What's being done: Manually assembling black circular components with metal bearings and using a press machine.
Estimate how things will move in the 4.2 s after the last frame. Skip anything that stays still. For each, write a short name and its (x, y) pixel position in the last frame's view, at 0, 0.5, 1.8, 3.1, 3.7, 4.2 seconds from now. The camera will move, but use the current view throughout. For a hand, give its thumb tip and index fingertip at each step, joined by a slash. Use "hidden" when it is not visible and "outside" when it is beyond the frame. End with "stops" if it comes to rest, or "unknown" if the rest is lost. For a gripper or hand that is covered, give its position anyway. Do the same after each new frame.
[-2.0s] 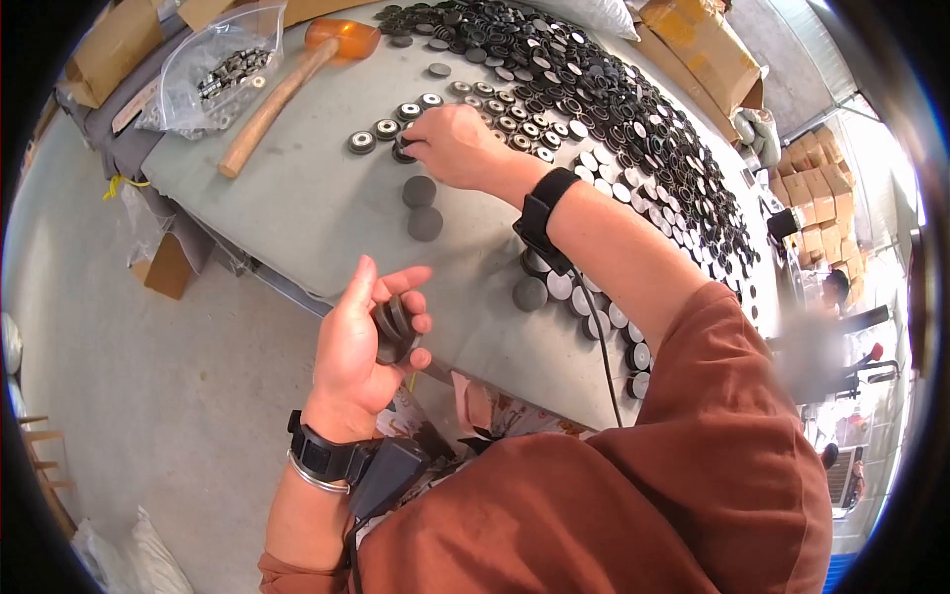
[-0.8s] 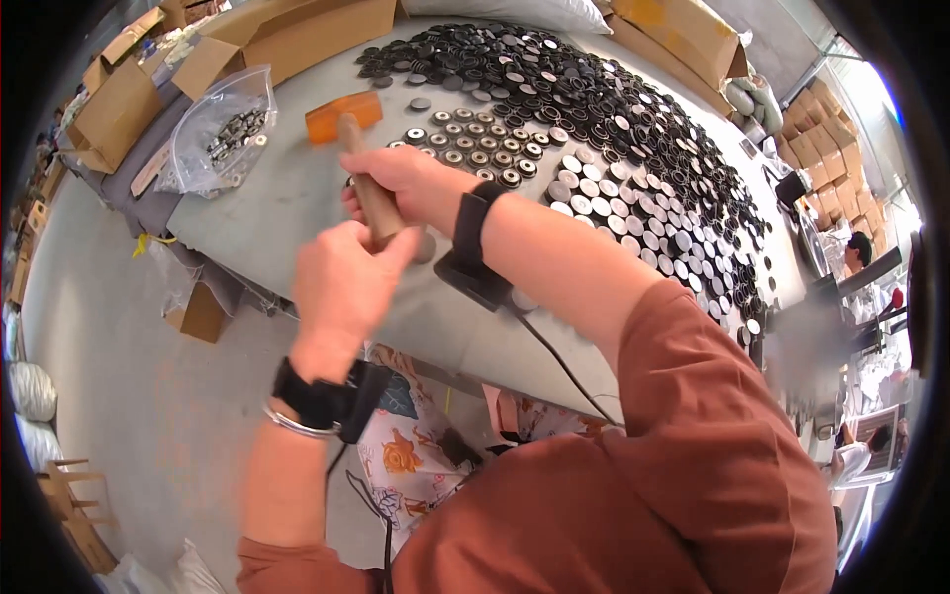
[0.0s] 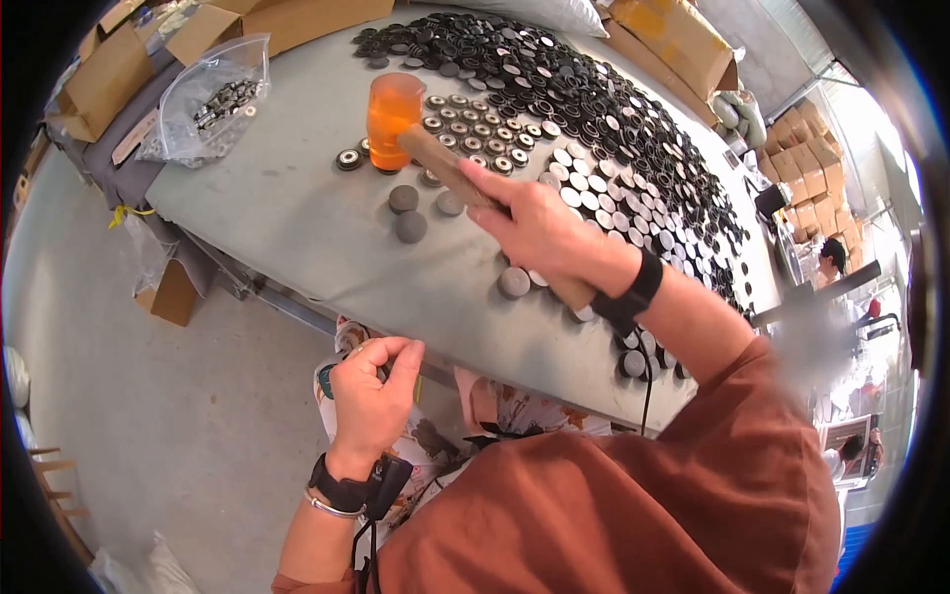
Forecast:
orange mallet with wooden handle: (453, 175) (456, 142) (492, 157) (326, 150) stops
handful of black round caps: (383, 371) (385, 386) (375, 397) (321, 363) (415, 285) (401, 273)
left hand: (416, 348)/(415, 353) (380, 335)/(403, 341) (369, 368)/(389, 360) (312, 322)/(328, 311) (415, 242)/(421, 245) (420, 252)/(425, 251)
right hand: (481, 214)/(469, 161) (465, 167)/(453, 141) (507, 192)/(500, 140) (342, 308)/(359, 311) (520, 161)/(519, 165) (528, 183)/(518, 178)

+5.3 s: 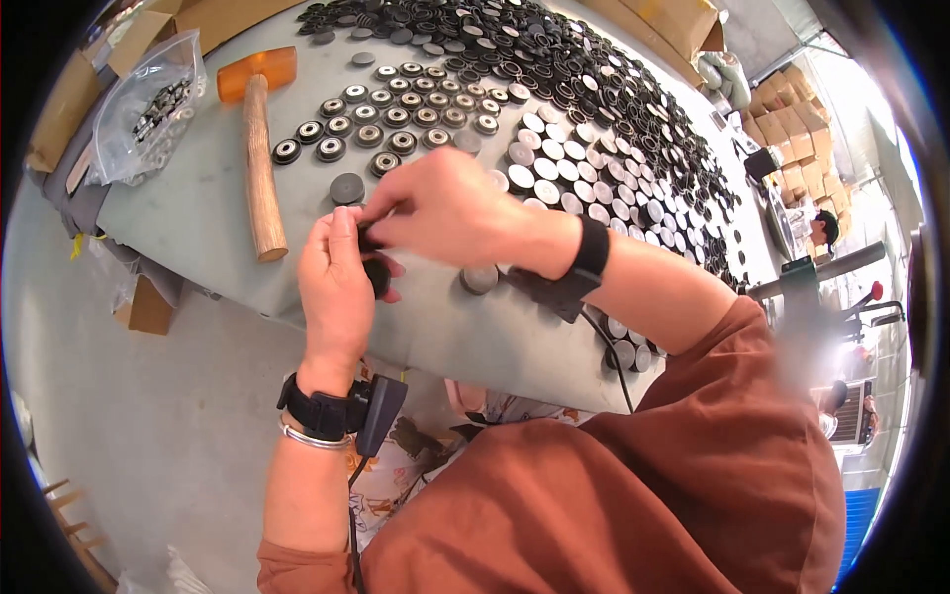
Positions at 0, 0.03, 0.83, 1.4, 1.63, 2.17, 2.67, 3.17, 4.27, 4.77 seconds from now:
handful of black round caps: (374, 275) (372, 275) (371, 278) (352, 252) (393, 193) (372, 222) hidden hidden hidden hidden
black round cap: (468, 143) (468, 143) (468, 143) (468, 143) (468, 143) (468, 143) (435, 138) (437, 139) hidden (444, 152)
black round cap: (367, 235) (370, 214) (380, 164) stops
black round cap: hidden hidden hidden hidden hidden (342, 226) (340, 227) hidden (378, 140) (417, 143)
left hand: (339, 209)/(371, 216) (338, 210)/(370, 218) (344, 218)/(366, 225) (331, 231)/(347, 222) (368, 224)/(381, 209) (367, 225)/(374, 221) (372, 229)/(373, 225) unknown
right hand: (388, 218)/(378, 200) (395, 208)/(385, 190) (402, 180)/(402, 179) (385, 241)/(368, 225) (407, 197)/(397, 184) (408, 233)/(398, 202) (448, 147)/(447, 134) (447, 155)/(443, 142) (420, 148)/(413, 142) (442, 130)/(423, 124)

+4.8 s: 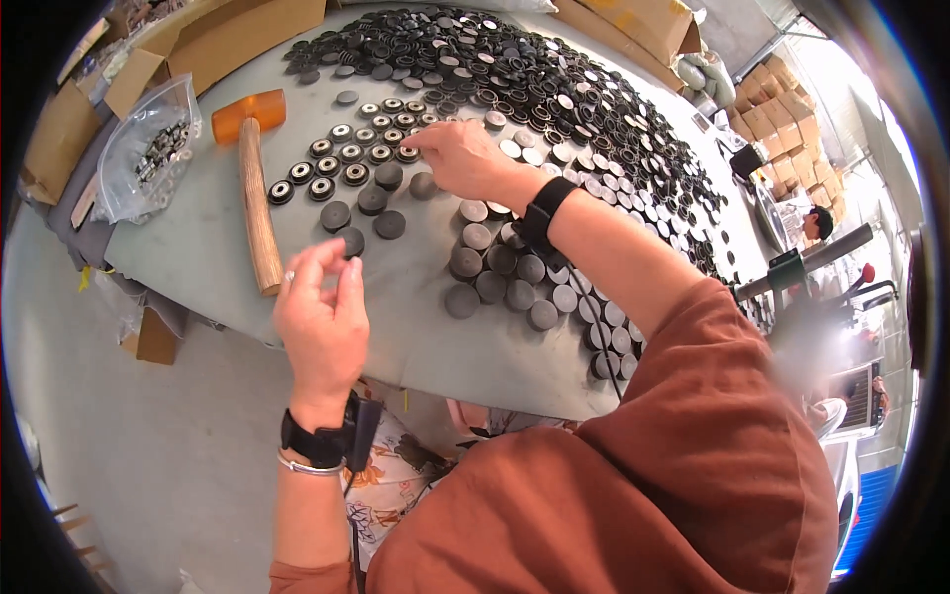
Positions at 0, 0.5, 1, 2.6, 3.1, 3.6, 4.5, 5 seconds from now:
black round cap: (389, 224) (451, 270) hidden hidden hidden hidden hidden hidden
black round cap: (349, 242) (415, 252) (425, 246) hidden hidden hidden hidden hidden
black round cap: hidden hidden hidden hidden (724, 352) (724, 352) (706, 338) hidden
left hand: (365, 266)/(349, 242) (415, 296)/(396, 229) (436, 273)/(408, 211) (382, 259)/(367, 225) (372, 276)/(358, 244) (361, 271)/(345, 225) (583, 422)/(598, 347) (578, 421)/(595, 353)
right hand: (422, 163)/(405, 157) (465, 243)/(419, 213) (466, 192)/(453, 175) (803, 232)/(787, 185) (855, 460)/(869, 418) (801, 444)/(816, 405) (682, 337)/(709, 329) (684, 305)/(695, 301)

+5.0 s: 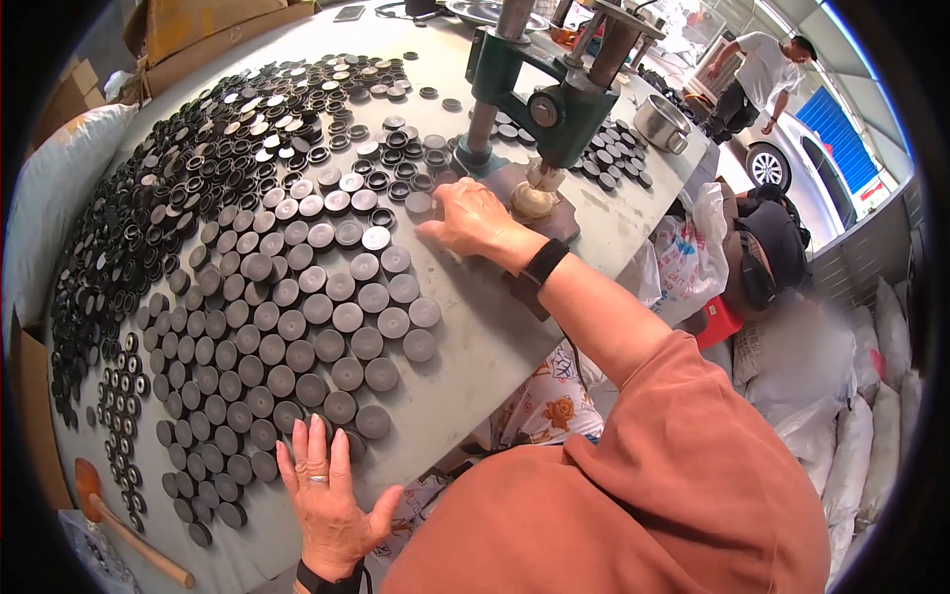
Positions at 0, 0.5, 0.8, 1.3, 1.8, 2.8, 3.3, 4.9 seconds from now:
black round cap: hidden hidden hidden hidden (250, 474) (147, 378) (148, 378) hidden
left hand: (396, 488)/(338, 435) (394, 490)/(340, 435) (394, 490)/(340, 435) (382, 480)/(339, 437) (232, 469)/(232, 455) (142, 387)/(140, 376) (146, 390)/(148, 393) (219, 477)/(211, 451)
right hand: (427, 226)/(440, 203) (427, 228)/(444, 226) (446, 249)/(464, 226) (408, 207)/(414, 183) (319, 472)/(291, 449) (380, 411)/(376, 401) (376, 414)/(372, 404) (425, 221)/(443, 198)

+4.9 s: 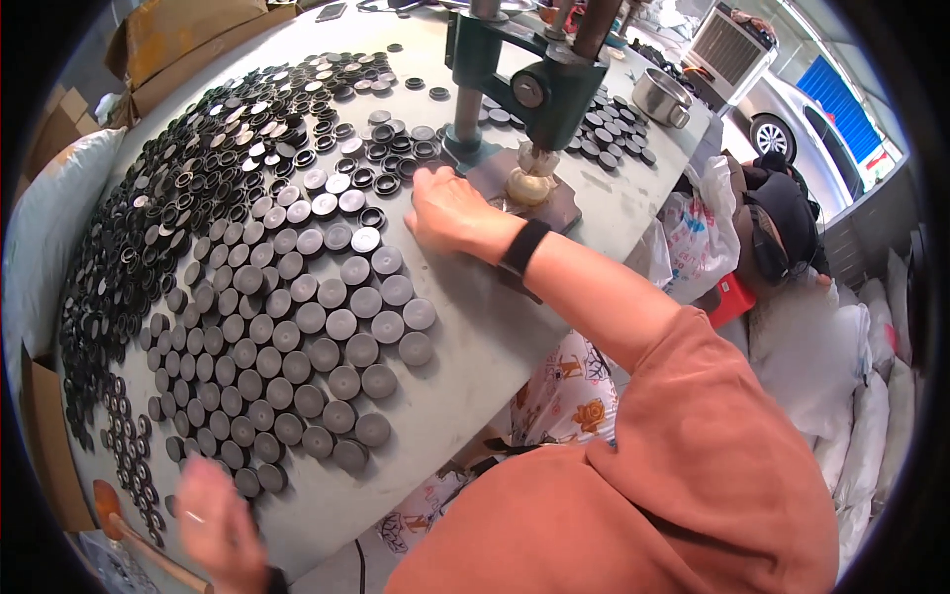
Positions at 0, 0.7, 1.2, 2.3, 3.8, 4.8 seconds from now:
left hand: (229, 489)/(219, 464) (315, 537)/(312, 523) stops
right hand: (421, 218)/(439, 192) (396, 126)/(395, 123) (370, 110)/(368, 108) (318, 190)/(315, 182) (246, 199)/(270, 173) (432, 153)/(424, 143)

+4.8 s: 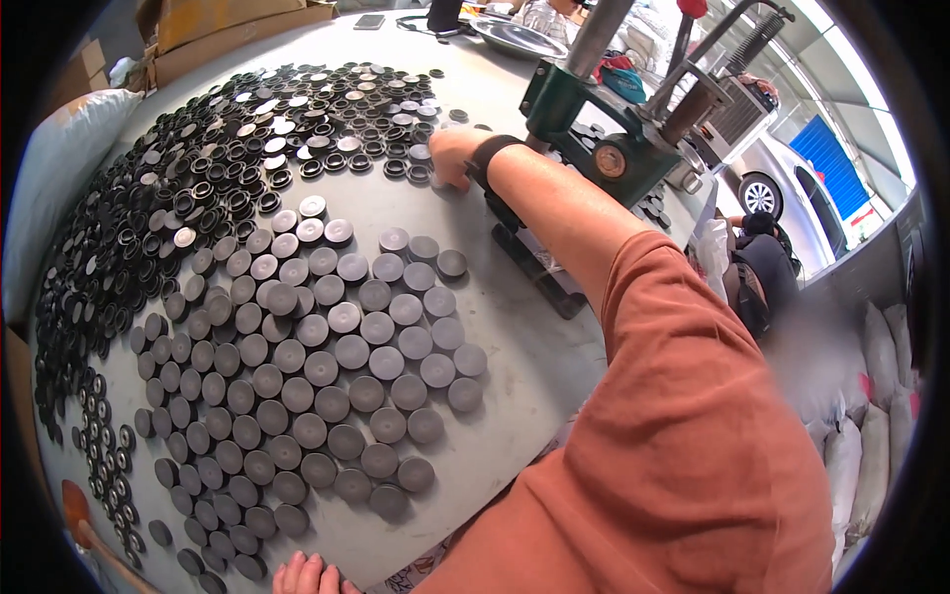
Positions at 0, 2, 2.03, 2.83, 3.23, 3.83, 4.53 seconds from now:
right hand: (466, 188)/(458, 176) (403, 130)/(397, 120) (405, 131)/(397, 120) (403, 148)/(390, 139) (435, 156)/(422, 159) (422, 150)/(431, 144) (420, 87)/(403, 100)

